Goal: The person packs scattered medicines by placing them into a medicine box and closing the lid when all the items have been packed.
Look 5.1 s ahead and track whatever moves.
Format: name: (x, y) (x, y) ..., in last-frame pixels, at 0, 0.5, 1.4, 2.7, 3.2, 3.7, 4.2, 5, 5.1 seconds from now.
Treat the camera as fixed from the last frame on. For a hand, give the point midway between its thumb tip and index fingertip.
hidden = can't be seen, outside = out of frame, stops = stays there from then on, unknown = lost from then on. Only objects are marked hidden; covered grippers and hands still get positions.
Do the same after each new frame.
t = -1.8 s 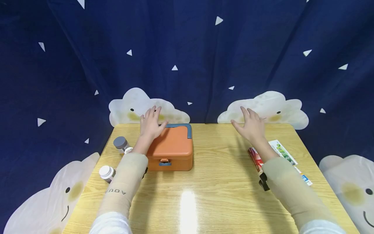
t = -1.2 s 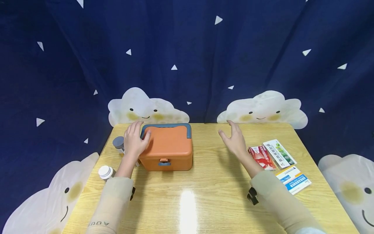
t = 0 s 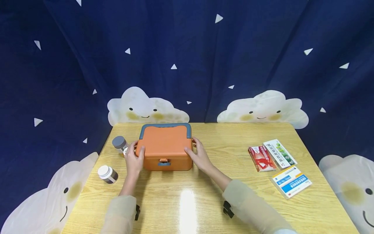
orange medicine box with hinged lid: (166, 148) (166, 147) (170, 149) (186, 154) (191, 156) (195, 158) (199, 159) (203, 162) (203, 162)
left hand: (143, 144) (142, 144) (148, 147) (163, 152) (168, 154) (173, 156) (176, 157) (180, 159) (180, 159)
right hand: (190, 142) (191, 142) (195, 143) (213, 149) (218, 151) (223, 153) (228, 156) (233, 159) (233, 160)

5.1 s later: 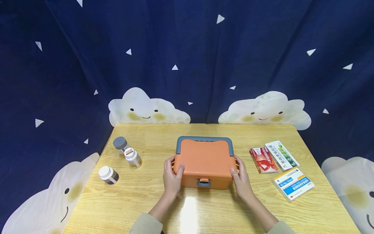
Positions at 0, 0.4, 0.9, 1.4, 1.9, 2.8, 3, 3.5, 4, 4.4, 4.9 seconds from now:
left hand: (181, 160) (182, 160) (180, 158) (181, 163) (181, 163) (181, 159) (181, 158) (181, 150) (182, 140) (182, 134) (180, 129)
right hand: (234, 161) (235, 161) (234, 162) (232, 164) (232, 165) (232, 160) (233, 158) (234, 150) (235, 142) (238, 136) (238, 130)

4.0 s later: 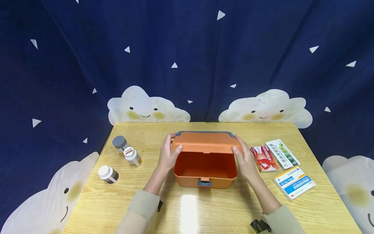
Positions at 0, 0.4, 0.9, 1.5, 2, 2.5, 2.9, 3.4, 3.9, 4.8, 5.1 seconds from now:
left hand: (181, 140) (182, 133) (180, 128) (178, 122) (179, 122) (180, 122) (181, 122) (181, 124) (181, 128) stops
right hand: (236, 141) (239, 135) (239, 129) (236, 126) (234, 125) (233, 124) (232, 124) (232, 126) (231, 130) (229, 133) (229, 133)

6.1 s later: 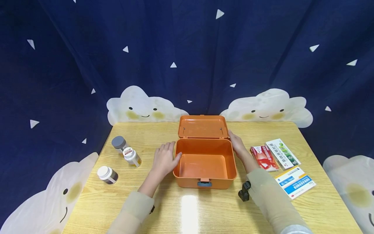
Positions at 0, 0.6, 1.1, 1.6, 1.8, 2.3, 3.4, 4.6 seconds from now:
left hand: (179, 147) (178, 157) stops
right hand: (229, 133) (230, 133) (231, 130) (242, 132) (249, 137) (276, 150) (297, 171) (300, 177)

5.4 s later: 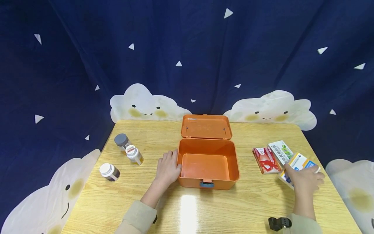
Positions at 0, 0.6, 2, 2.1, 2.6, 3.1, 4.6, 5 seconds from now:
blue and white medicine carton with yellow stripe: (299, 171) (284, 150) (228, 138) (225, 138) (215, 145) (211, 152) (213, 163) (213, 164)
right hand: (304, 166) (287, 145) (229, 133) (226, 134) (215, 142) (210, 151) (210, 162) (211, 163)

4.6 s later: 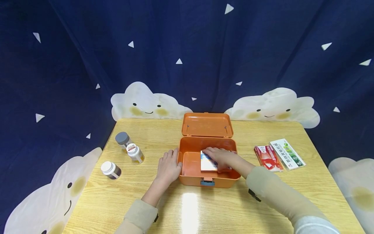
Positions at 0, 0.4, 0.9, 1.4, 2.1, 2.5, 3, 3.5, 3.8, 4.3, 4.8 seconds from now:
right hand: (211, 161) (212, 162) (211, 162) (211, 161) (207, 153) (218, 136) (244, 130) (263, 139) (266, 145) (267, 153) (267, 155)

